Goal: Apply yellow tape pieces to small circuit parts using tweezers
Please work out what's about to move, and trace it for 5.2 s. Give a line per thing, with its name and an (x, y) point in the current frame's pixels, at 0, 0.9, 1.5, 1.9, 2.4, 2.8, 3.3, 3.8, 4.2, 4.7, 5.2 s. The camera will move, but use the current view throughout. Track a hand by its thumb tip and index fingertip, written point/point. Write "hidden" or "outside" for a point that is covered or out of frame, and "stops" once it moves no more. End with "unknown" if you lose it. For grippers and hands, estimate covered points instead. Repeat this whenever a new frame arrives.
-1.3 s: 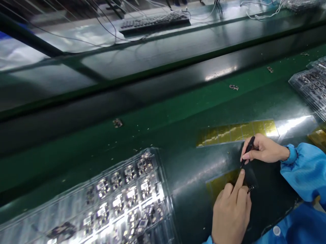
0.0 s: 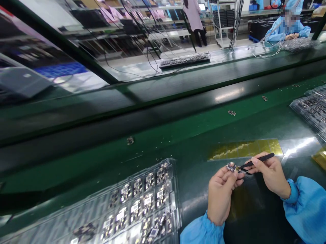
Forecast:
black tweezers: (257, 161) (255, 162) (262, 171) (262, 168) (255, 168) (255, 170) (254, 170) (257, 167) (258, 162) (253, 157) (266, 156)
small circuit part: (233, 168) (235, 167) (233, 167) (182, 140) (193, 130) stops
small circuit part: (232, 113) (232, 113) (232, 113) (232, 113) (232, 113) (232, 113) (232, 113) (232, 113) (232, 113) (228, 130) (221, 165)
small yellow tape piece: hidden hidden hidden hidden hidden hidden hidden hidden (248, 178) (249, 174) (250, 170)
left hand: (239, 171)/(235, 166) (240, 172)/(235, 168) (237, 171)/(233, 170) (191, 139)/(188, 140) (222, 198)/(221, 189) (248, 217)/(248, 196) (247, 212)/(248, 193) (247, 214)/(247, 194) (207, 142)/(201, 142) (194, 127)/(188, 127) (230, 159)/(224, 157)
right hand: (252, 160)/(251, 162) (251, 160)/(250, 163) (254, 176)/(251, 169) (257, 172)/(254, 164) (250, 172)/(246, 173) (250, 174)/(251, 177) (249, 175)/(251, 175) (248, 172)/(252, 171) (252, 164)/(254, 166) (244, 162)/(251, 164) (261, 154)/(260, 158)

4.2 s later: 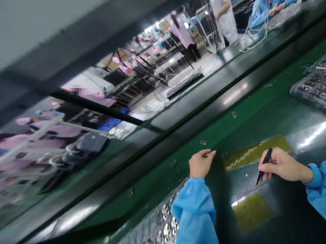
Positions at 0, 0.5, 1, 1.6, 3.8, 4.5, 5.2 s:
black tweezers: (264, 165) (259, 161) (267, 160) (260, 163) (263, 162) (261, 167) (264, 175)
small circuit part: (203, 142) (215, 153) (234, 172) (244, 176) (230, 161) (179, 163) (179, 163)
small yellow tape piece: (256, 185) (255, 182) (253, 179) (245, 174) hidden hidden hidden
left hand: (216, 154)/(213, 154) (203, 142)/(198, 144) (236, 170)/(232, 167) (253, 177)/(250, 170) (219, 158)/(220, 157) (239, 198)/(237, 191) (275, 217)/(268, 196)
right hand: (257, 170)/(261, 170) (249, 169)/(257, 170) (260, 161)/(262, 163) (252, 163)/(256, 165) (254, 167)/(250, 167) (257, 173)/(257, 174) (258, 183)/(262, 180)

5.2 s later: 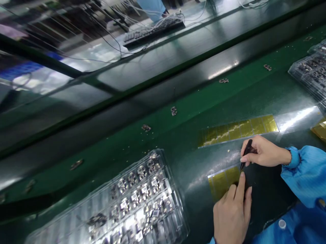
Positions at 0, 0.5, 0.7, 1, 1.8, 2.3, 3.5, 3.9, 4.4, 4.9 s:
black tweezers: (246, 154) (248, 146) (248, 148) (243, 150) (259, 135) (248, 140) (247, 140) (247, 142) (260, 138) (249, 139)
small circuit part: (174, 111) (174, 111) (174, 111) (160, 115) (194, 135) (229, 156) (225, 160) (224, 160) (219, 161) (147, 114)
small yellow tape piece: hidden hidden (238, 168) (235, 170) (246, 151) (230, 153) (233, 154) (232, 153) hidden hidden
left hand: (249, 191)/(245, 173) (246, 197)/(244, 176) (201, 145)/(198, 142) (170, 112)/(165, 115) unknown
right hand: (239, 161)/(243, 159) (239, 151)/(244, 151) (239, 151)/(243, 152) (235, 154)/(240, 153) (250, 138)/(251, 140) (241, 139)/(243, 141) (239, 140)/(242, 142) (240, 142)/(242, 144) (249, 141)/(246, 138) (243, 144)/(240, 144)

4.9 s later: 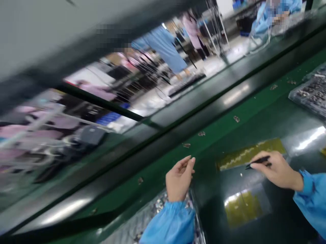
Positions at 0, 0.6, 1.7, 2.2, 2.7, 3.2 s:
black tweezers: (258, 162) (257, 179) (255, 170) (254, 149) (263, 151) (258, 161)
small circuit part: (202, 134) (202, 134) (193, 141) (211, 147) (259, 164) (234, 174)
small yellow tape piece: hidden hidden (250, 189) (249, 176) (249, 162) (246, 175)
left hand: (196, 161)/(193, 159) (264, 220)/(261, 200) (194, 145)/(194, 143) unknown
right hand: (253, 167)/(251, 167) (254, 183)/(255, 184) (248, 174)/(253, 174) (248, 163)/(250, 160) (257, 150)/(259, 153) (252, 159)/(256, 162)

